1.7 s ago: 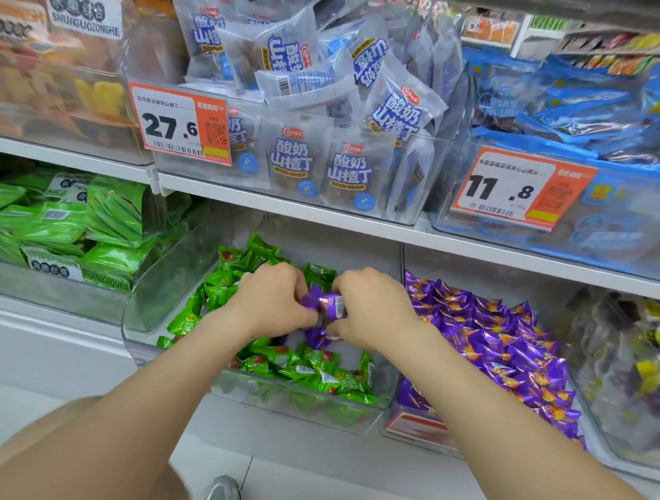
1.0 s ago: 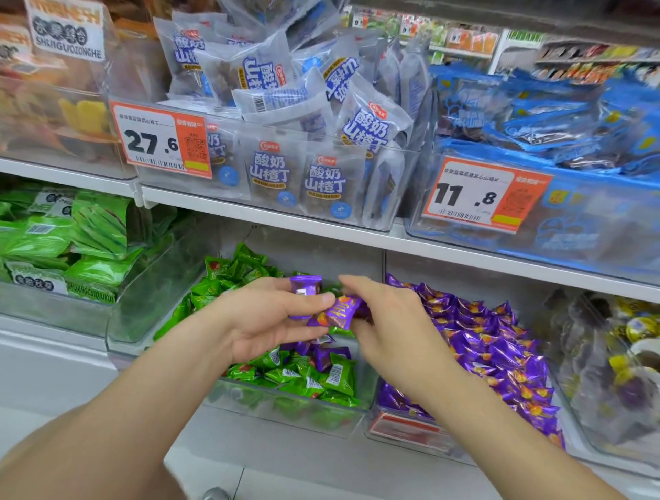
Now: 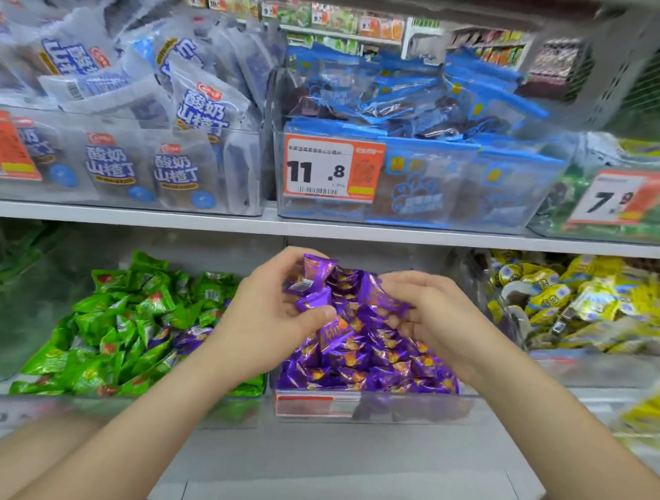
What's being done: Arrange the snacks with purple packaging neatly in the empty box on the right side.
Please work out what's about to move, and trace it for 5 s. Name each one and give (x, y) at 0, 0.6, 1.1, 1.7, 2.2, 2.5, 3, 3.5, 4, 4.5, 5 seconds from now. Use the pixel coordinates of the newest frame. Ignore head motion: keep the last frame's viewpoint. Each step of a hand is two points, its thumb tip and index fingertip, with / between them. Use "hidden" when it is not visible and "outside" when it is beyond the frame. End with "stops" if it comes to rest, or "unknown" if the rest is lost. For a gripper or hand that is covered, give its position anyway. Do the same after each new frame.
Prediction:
purple wrapped candy: (313, 273) (383, 305) (383, 308) (382, 308) (303, 276) (278, 268) (274, 273) (276, 274) (282, 275) (325, 280) (313, 274)
purple wrapped candy: (378, 297) (453, 354) (447, 371) hidden hidden hidden hidden hidden hidden hidden hidden
purple wrapped candy: (332, 330) (409, 370) (424, 375) (463, 300) (342, 270) (307, 255) (303, 258) (296, 263) stops
left hand: (333, 311)/(331, 265) (398, 344)/(396, 303) (404, 344)/(393, 307) (382, 319)/(387, 294) (309, 286)/(295, 280) (283, 269)/(277, 272) (278, 271)/(268, 264) (278, 277)/(269, 267) (279, 275)/(271, 265) (278, 290)/(282, 275) (283, 289)/(281, 271)
right hand: (383, 286)/(376, 289) (438, 368)/(437, 351) (430, 364)/(444, 369) (453, 310)/(464, 303) (342, 274)/(338, 262) (325, 257)/(315, 246) (323, 264)/(310, 248) (330, 254)/(318, 254) (301, 292)/(289, 259) (333, 289)/(329, 275) (308, 275)/(316, 267)

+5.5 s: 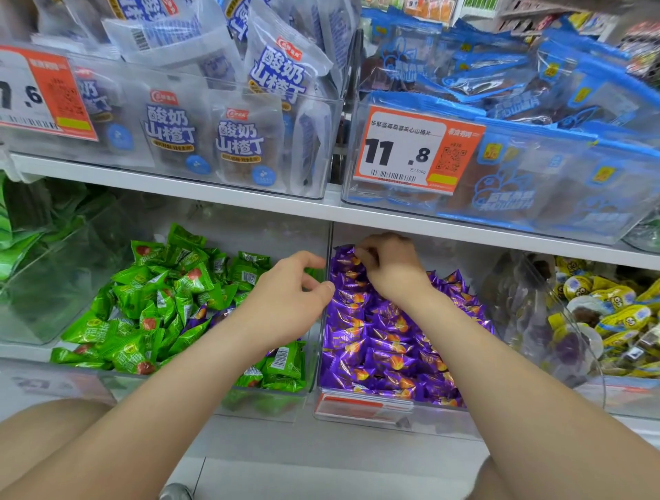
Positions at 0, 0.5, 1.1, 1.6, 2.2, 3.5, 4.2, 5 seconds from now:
purple wrapped candy: hidden hidden hidden hidden (274, 338) (250, 278) (373, 266) hidden
purple wrapped candy: hidden hidden hidden hidden (249, 326) (217, 279) (295, 282) (325, 272)
left hand: (330, 280)/(327, 260) (331, 278)/(327, 257) (271, 284)/(292, 275) (254, 306)/(277, 298) (227, 327)/(234, 299) (217, 261)/(234, 258) (304, 276)/(313, 264) (332, 268)/(320, 251)
right hand: (362, 251)/(359, 256) (368, 258)/(360, 249) (377, 256)/(368, 254) (370, 261)/(362, 253) (336, 275)/(331, 268) (248, 274)/(242, 257) (377, 268)/(379, 275) (360, 253)/(347, 265)

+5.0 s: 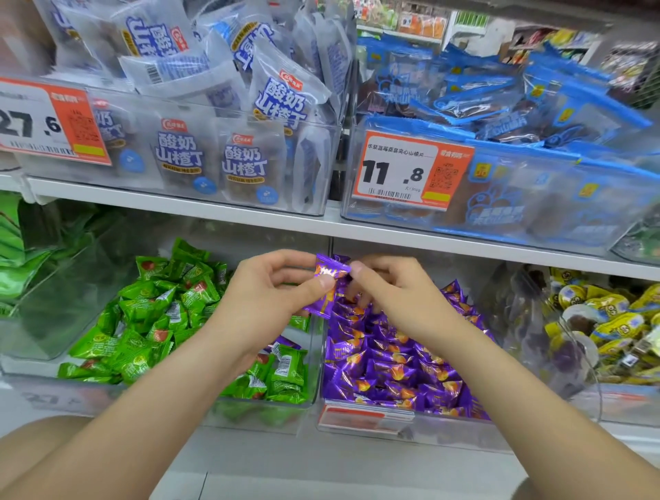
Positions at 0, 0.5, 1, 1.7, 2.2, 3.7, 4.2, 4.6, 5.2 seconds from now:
purple wrapped candy: (326, 286) (355, 289) (356, 298) hidden hidden hidden hidden hidden hidden
purple wrapped candy: hidden hidden hidden (264, 307) (272, 303) (351, 310) hidden hidden hidden
purple wrapped candy: hidden hidden hidden hidden (225, 324) (317, 287) (341, 294) (357, 318) hidden
left hand: (333, 282)/(321, 265) (327, 293)/(330, 267) (300, 297)/(318, 294) (234, 355)/(223, 344) (227, 330)/(213, 329) (323, 283)/(323, 294) (327, 286)/(330, 281) (296, 303)/(312, 299) (266, 306)/(287, 298)
right hand: (360, 267)/(347, 278) (371, 282)/(366, 277) (358, 302)/(353, 292) (291, 336)/(277, 325) (273, 341)/(265, 322) (352, 311)/(349, 297) (351, 290)/(346, 283) (358, 323)/(355, 312) (352, 290)/(339, 290)

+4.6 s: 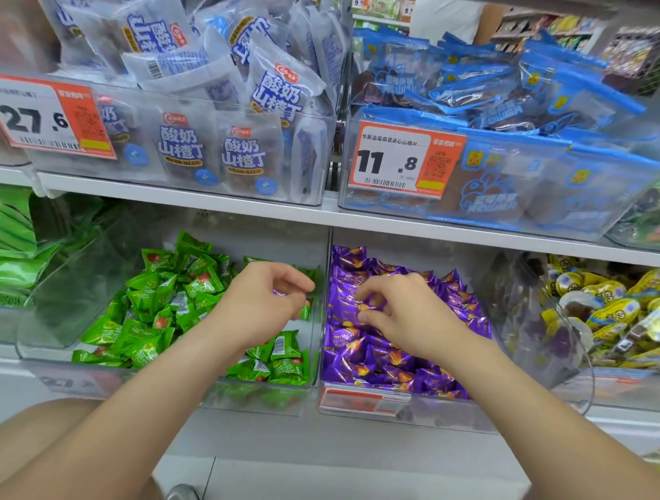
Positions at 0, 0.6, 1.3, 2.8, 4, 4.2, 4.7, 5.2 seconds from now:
purple wrapped candy: hidden (289, 294) (272, 313) (354, 329) hidden hidden hidden hidden
clear bin of purple candies: (410, 332) (410, 332) (410, 332) (410, 332) (407, 331) (407, 329) (409, 310) (410, 307)
left hand: (297, 292)/(311, 287) (268, 296)/(289, 288) (281, 326)/(265, 298) (314, 305)/(318, 304) (373, 399)/(352, 374) (365, 400)/(345, 388) (353, 365)/(356, 353) (366, 355)/(364, 347)
right hand: (357, 311)/(354, 300) (350, 278)/(337, 279) (352, 275)/(339, 278) (345, 328)/(349, 316) (415, 417)/(406, 394) (453, 407)/(447, 395) (456, 360)/(448, 354) (449, 358)/(438, 355)

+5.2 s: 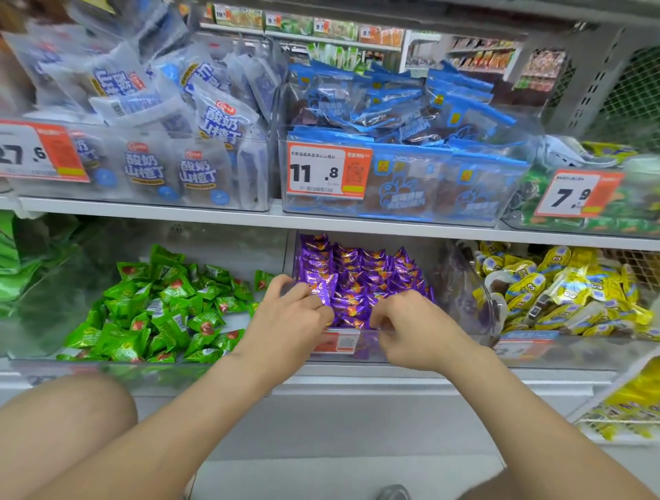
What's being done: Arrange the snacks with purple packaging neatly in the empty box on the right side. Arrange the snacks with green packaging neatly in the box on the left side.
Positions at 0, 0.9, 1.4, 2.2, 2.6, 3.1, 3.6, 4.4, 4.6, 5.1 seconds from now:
clear bin of green candies: (160, 307) (165, 307) (168, 301) (183, 297) stops
green wrapped candy: hidden hidden hidden hidden hidden hidden hidden hidden (175, 303) (158, 305)
left hand: (318, 337)/(315, 330) (96, 383)/(107, 363) (123, 335)/(120, 325) (153, 303)/(132, 309) (147, 307)/(124, 299) (170, 303)/(159, 271) (194, 276)/(208, 265) (163, 322)/(167, 310) (174, 326)/(184, 291) (158, 292)/(165, 285)
right hand: (387, 333)/(379, 332) (165, 365)/(181, 353) (167, 340)/(179, 330) (158, 274)/(167, 262) (136, 282)/(148, 262) (216, 293)/(229, 273) (198, 323)/(210, 276) (181, 306)/(196, 290) (202, 292)/(209, 283) (169, 300)/(165, 287)

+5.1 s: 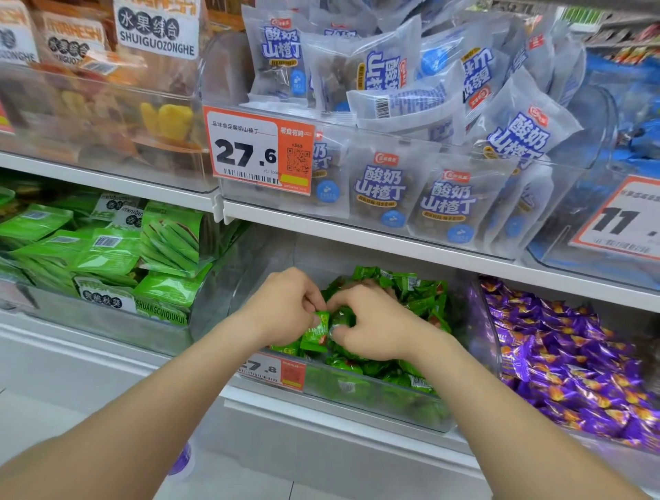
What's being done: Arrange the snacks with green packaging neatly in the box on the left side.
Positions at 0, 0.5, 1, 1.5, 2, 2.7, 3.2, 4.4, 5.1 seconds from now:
clear bin of green candies: (349, 335) (349, 335) (350, 330) (350, 331) (354, 344) (349, 360) stops
green wrapped candy: (316, 331) (333, 286) (351, 279) (341, 277) (348, 298) (296, 279) (294, 279) hidden hidden
green wrapped candy: hidden hidden hidden hidden hidden hidden hidden (313, 301) (300, 293)
left hand: (317, 316)/(324, 309) (321, 286)/(320, 279) (331, 375)/(319, 366) (306, 363)/(314, 360) (308, 392)/(317, 384) (259, 304)/(272, 273) (239, 303)/(268, 274) (308, 309)/(302, 300) (276, 278)/(270, 287)
right hand: (333, 331)/(322, 310) (327, 292)/(325, 287) (351, 284)/(360, 273) (344, 280)/(346, 264) (356, 300)/(351, 284) (319, 286)/(309, 270) (317, 277)/(316, 267) (313, 282)/(305, 300) (300, 295)/(305, 284)

